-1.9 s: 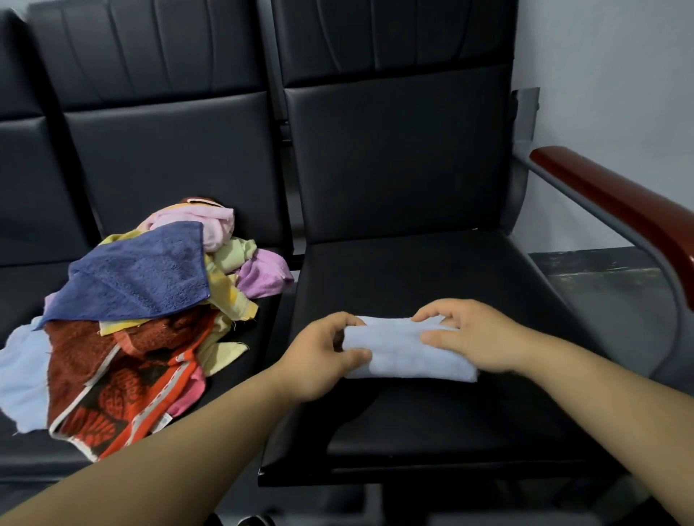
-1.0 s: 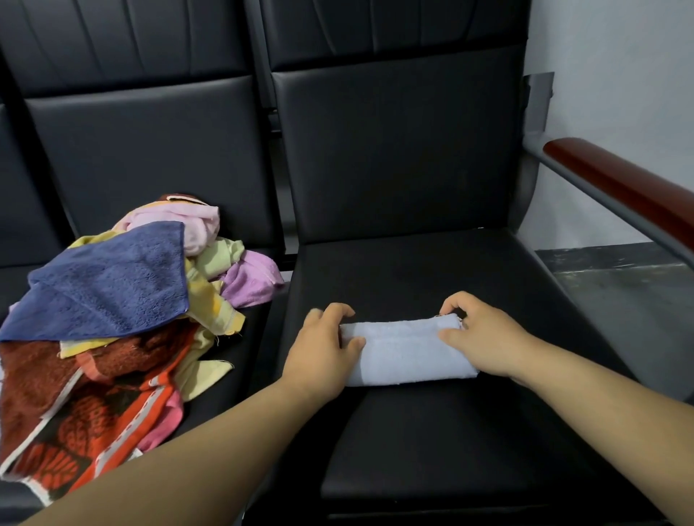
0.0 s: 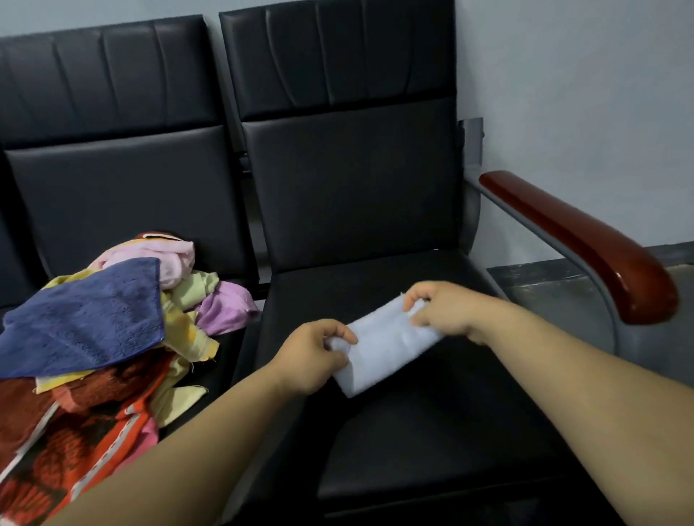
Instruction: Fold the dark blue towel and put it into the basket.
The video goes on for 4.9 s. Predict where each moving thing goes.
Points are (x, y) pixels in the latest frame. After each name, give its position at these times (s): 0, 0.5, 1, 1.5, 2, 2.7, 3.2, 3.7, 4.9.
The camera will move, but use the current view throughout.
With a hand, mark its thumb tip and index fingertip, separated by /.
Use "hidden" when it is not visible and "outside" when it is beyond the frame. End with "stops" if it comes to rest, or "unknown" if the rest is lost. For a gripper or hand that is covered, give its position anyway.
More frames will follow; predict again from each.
light blue towel: (385, 344) outside outside outside hidden hidden hidden hidden hidden
dark blue towel: (92, 320) (92, 320) (92, 320) (92, 320) (92, 320) (63, 320) (113, 301) (325, 336) (327, 195)
left hand: (341, 357)/(354, 345) outside outside outside (421, 388)/(420, 347) (96, 361)/(92, 337) (116, 328)/(125, 316) (294, 386)/(300, 376) (199, 157)/(201, 145)
right hand: (414, 318)/(402, 310) outside outside outside (531, 390)/(522, 345) (132, 329)/(146, 315) (218, 280)/(204, 273) (425, 349)/(419, 338) (431, 107)/(430, 87)

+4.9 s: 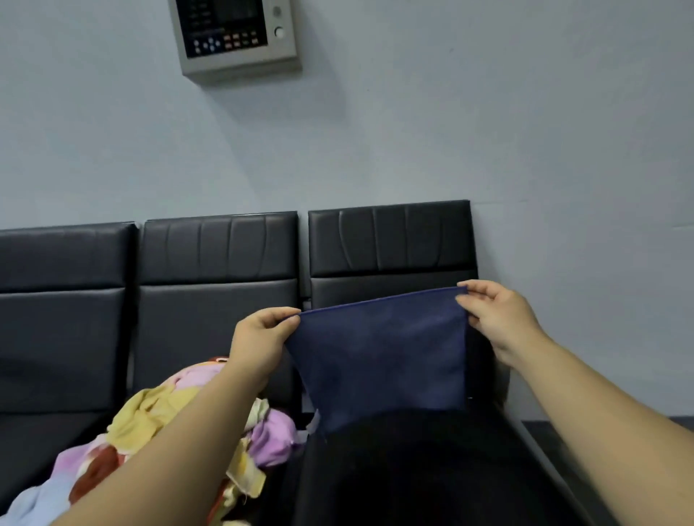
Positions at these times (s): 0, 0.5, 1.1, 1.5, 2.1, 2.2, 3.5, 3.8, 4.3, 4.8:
dark blue towel: (382, 356) outside (404, 524) (405, 524) (404, 519) (406, 518) (420, 485) outside outside (415, 519)
left hand: (296, 321)/(300, 315) outside/(307, 525) (327, 465)/(330, 464) (330, 478)/(333, 472) outside outside outside/(383, 520) outside (368, 473)/(376, 467) (378, 470)/(377, 465)
right hand: (457, 300)/(455, 289) outside (478, 482)/(473, 476) (478, 499)/(470, 491) (450, 520)/(438, 510) (448, 515)/(437, 505) (468, 525)/(463, 516) outside/(460, 520) (451, 494)/(443, 485) (446, 481)/(440, 475)

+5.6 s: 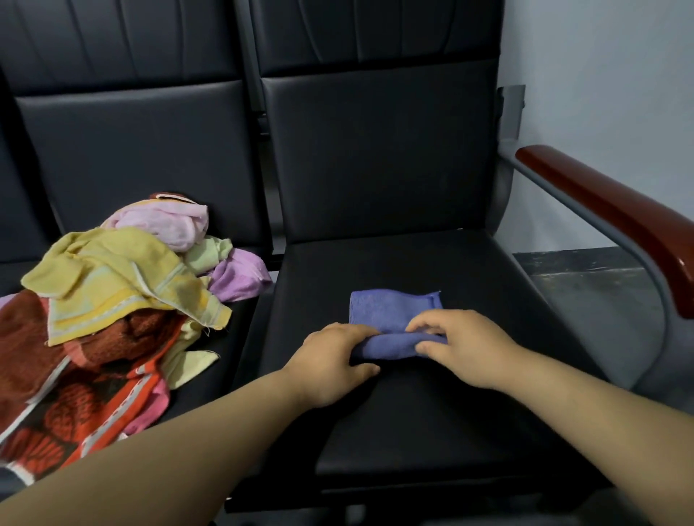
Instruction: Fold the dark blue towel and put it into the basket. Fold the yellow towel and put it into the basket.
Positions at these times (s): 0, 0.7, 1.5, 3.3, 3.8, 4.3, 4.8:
dark blue towel: (395, 323) (398, 346) (410, 337) outside outside hidden hidden
left hand: (377, 365)/(383, 333) (362, 321)/(353, 299) (377, 339)/(394, 322) outside outside (360, 351)/(364, 304) (106, 310)/(96, 272)
right hand: (420, 347)/(408, 333) (428, 339)/(423, 320) (434, 321)/(426, 325) outside outside (478, 356)/(471, 307) (176, 313)/(186, 278)

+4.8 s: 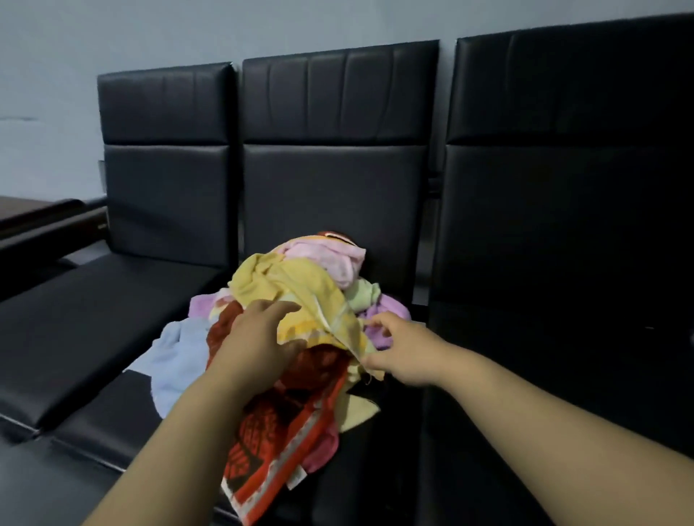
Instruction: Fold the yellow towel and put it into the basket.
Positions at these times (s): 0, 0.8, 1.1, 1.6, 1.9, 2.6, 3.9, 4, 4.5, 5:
yellow towel: (300, 295) (326, 306) (437, 359) (473, 401) (509, 421) (493, 437) (581, 488) (573, 466) (567, 436) (517, 408)
left hand: (305, 341)/(300, 304) (325, 320)/(334, 318) (426, 369)/(431, 373) (484, 385)/(486, 389) (504, 445)/(517, 412) (472, 396)/(504, 417) (611, 523)/(624, 499) (576, 479)/(591, 468) (588, 444)/(586, 427) (529, 348)/(519, 330)
right hand: (360, 360)/(364, 325) (393, 306)/(375, 309) (540, 332)/(521, 332) (558, 475)/(565, 475) (563, 423)/(556, 418) (561, 469)/(543, 480) outside outside/(691, 436) (673, 407)/(666, 412) (615, 464)/(600, 440)

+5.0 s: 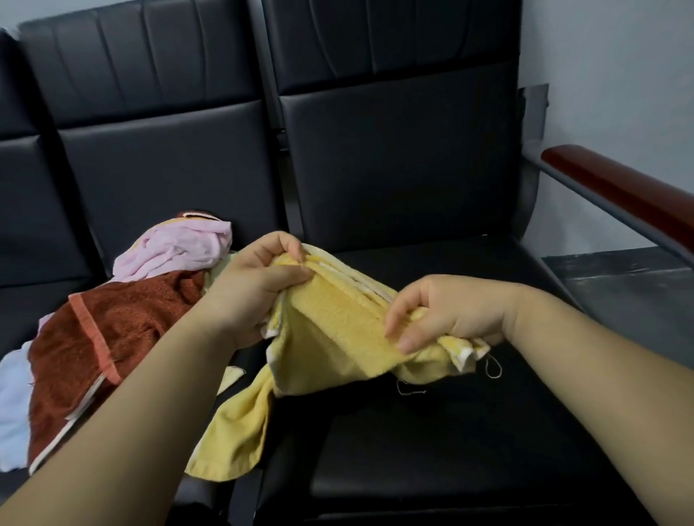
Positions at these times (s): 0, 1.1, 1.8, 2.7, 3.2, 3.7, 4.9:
yellow towel: (336, 331) (393, 399) (366, 57) (428, 387) (436, 439) (436, 427) (439, 422)
left hand: (317, 275)/(302, 261) (299, 398)/(314, 362) outside (366, 356)/(369, 348) (342, 383)/(354, 378) (328, 306)/(337, 304) (307, 322)/(305, 322)
right hand: (397, 352)/(382, 337) (457, 380)/(429, 363) outside (459, 349)/(443, 351) (466, 360)/(448, 355) (436, 307)/(429, 302) (470, 299)/(460, 293)

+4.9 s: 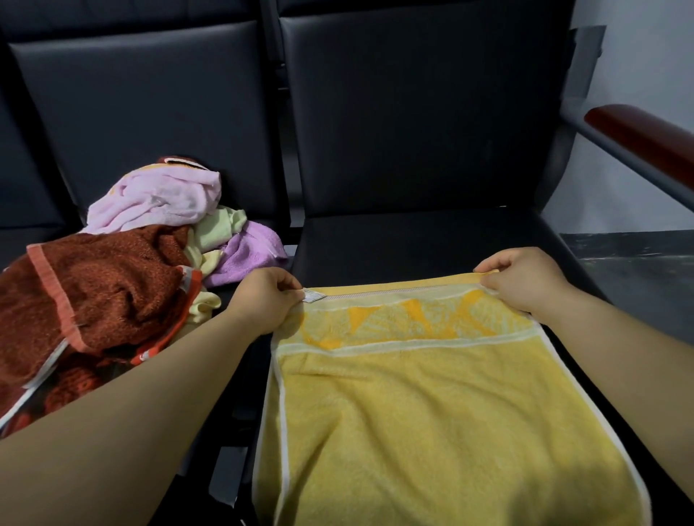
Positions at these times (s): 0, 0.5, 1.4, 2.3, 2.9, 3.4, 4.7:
yellow towel: (439, 407) (435, 402) (458, 3) (402, 369) (404, 336) (413, 338) (426, 322)
left hand: (302, 291)/(300, 292) (300, 288)/(292, 292) outside (255, 327)/(257, 332) (291, 288)/(294, 287) (339, 290)/(328, 269) (379, 408)/(404, 391)
right hand: (485, 278)/(475, 270) (491, 274)/(474, 265) outside (535, 321)/(520, 306) (506, 284)/(490, 280) (478, 282)/(472, 265) (446, 424)/(437, 374)

